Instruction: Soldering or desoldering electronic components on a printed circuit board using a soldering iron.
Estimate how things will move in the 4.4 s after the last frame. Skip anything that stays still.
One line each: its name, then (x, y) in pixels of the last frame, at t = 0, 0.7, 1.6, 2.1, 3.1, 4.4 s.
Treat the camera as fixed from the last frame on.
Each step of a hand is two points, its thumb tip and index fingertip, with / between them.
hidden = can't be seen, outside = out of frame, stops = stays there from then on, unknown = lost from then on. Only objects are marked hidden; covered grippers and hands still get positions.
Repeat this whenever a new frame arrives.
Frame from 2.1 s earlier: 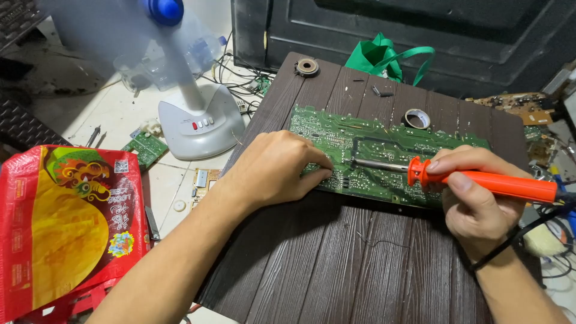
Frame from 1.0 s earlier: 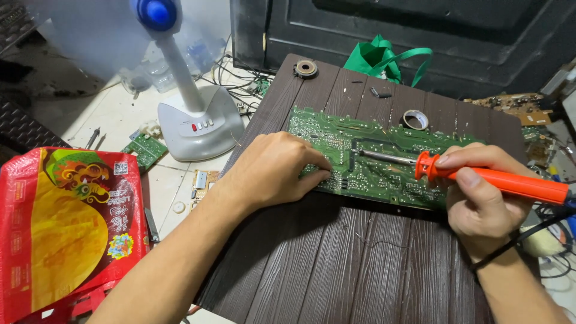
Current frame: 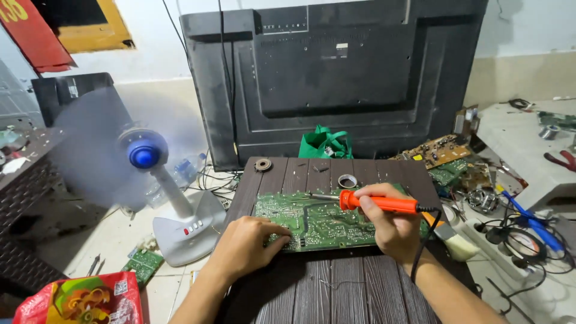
orange soldering iron: (364, 202) (363, 209) (414, 175) (478, 321) (438, 303) (441, 302)
large green circuit board: (326, 221) (327, 219) (339, 217) (338, 220) stops
left hand: (286, 239)/(291, 234) (287, 240)/(290, 237) (294, 239)/(290, 232) (293, 233)/(281, 225) stops
right hand: (366, 200)/(357, 198) (361, 204)/(355, 209) (411, 178)/(397, 165) outside (447, 317)/(439, 292) (439, 320)/(448, 280)

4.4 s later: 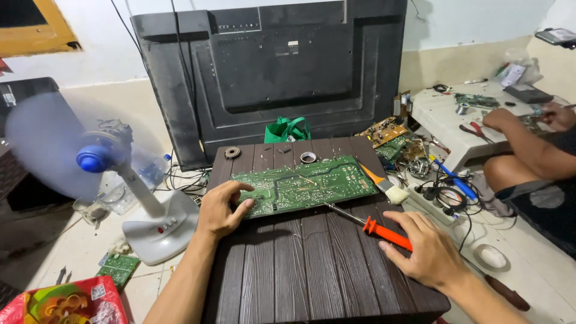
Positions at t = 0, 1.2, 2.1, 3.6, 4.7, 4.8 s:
orange soldering iron: (383, 232) (383, 231) (384, 232) (389, 245) (337, 121) (338, 126)
left hand: (252, 200)/(251, 193) (253, 199)/(252, 190) (257, 199)/(255, 192) (253, 201)/(248, 193) (263, 196)/(257, 194) (263, 195)/(258, 195)
right hand: (382, 245)/(386, 215) (387, 242)/(392, 208) (382, 249)/(383, 209) (375, 252)/(385, 228) (346, 141)/(330, 116) (341, 147)/(331, 123)

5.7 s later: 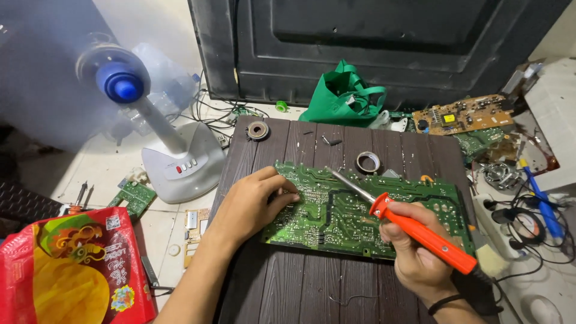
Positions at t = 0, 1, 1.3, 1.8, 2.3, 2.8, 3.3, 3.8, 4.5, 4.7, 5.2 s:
orange soldering iron: (402, 221) (387, 236) (384, 239) (378, 239) stops
right hand: (392, 227)/(392, 207) (381, 237)/(376, 229) (378, 240)/(371, 234) (372, 241)/(364, 235) stops

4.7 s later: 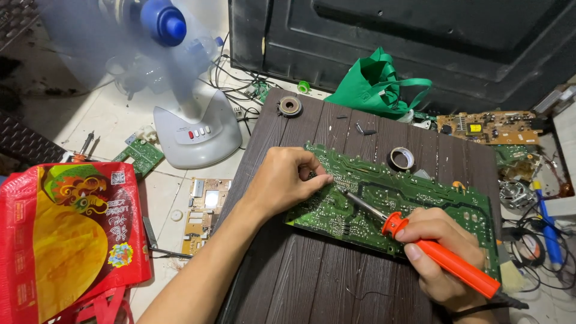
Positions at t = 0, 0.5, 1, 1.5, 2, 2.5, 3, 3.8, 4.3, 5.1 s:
orange soldering iron: (418, 240) (416, 239) (419, 237) (418, 238) (416, 239) (421, 238) (421, 237) (418, 235) (436, 240) (444, 239)
right hand: (412, 242)/(401, 238) (410, 242)/(400, 236) (415, 243)/(404, 234) (414, 242)/(403, 236) (412, 243)/(401, 235) (418, 243)/(407, 233) (418, 243)/(408, 232) (415, 241)/(405, 232) (436, 249)/(426, 233) (443, 246)/(432, 232)

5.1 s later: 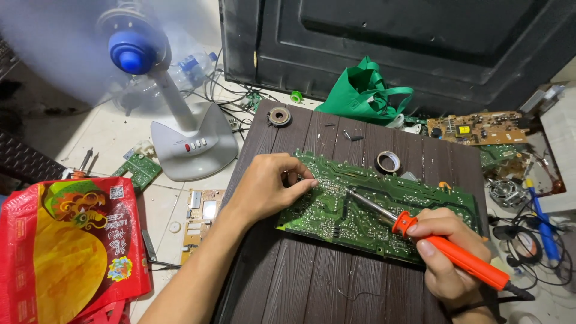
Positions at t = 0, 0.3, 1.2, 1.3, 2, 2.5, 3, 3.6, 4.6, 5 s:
orange soldering iron: (427, 238) (427, 240) (424, 244) (423, 244) (417, 249) (415, 251) (399, 259) stops
left hand: (316, 183)/(309, 183) (308, 187)/(307, 185) (293, 209)/(289, 208) (293, 215)/(293, 209) (293, 237)/(294, 212) (293, 238)/(293, 217) (293, 236)/(291, 218) (292, 236)/(292, 222) (289, 222)/(283, 218) (296, 233)/(290, 227)
right hand: (425, 243)/(416, 231) (426, 243)/(413, 233) (421, 249)/(408, 239) (421, 249)/(408, 239) (415, 256)/(402, 243) (414, 257)/(400, 246) (398, 267)/(385, 256) stops

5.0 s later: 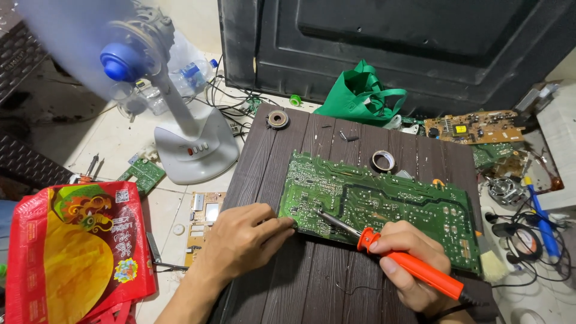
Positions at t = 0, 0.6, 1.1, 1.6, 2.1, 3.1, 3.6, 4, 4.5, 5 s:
orange soldering iron: (388, 253) (387, 253) (378, 259) (375, 261) (371, 261) (391, 254) (411, 252) (425, 249) (429, 256) (415, 255)
thin piece of solder wire: (357, 288) (357, 288) (357, 288) (357, 288) (357, 288) (357, 288) (357, 288) (354, 286) (322, 262) (283, 233)
left hand: (292, 229)/(287, 223) (296, 229)/(289, 227) (295, 227)/(283, 234) (294, 227)/(286, 234) (292, 227)/(286, 232) (293, 226)/(279, 238) (315, 261)/(289, 230) (339, 293)/(342, 272) (290, 259)/(298, 252) (282, 194)/(284, 184)
right hand: (386, 260)/(375, 250) (385, 260)/(374, 252) (375, 268)/(364, 261) (371, 270)/(359, 265) (366, 270)/(356, 267) (390, 264)/(377, 255) (409, 258)/(395, 250) (424, 258)/(409, 247) (429, 262)/(411, 251) (413, 263)/(399, 249)

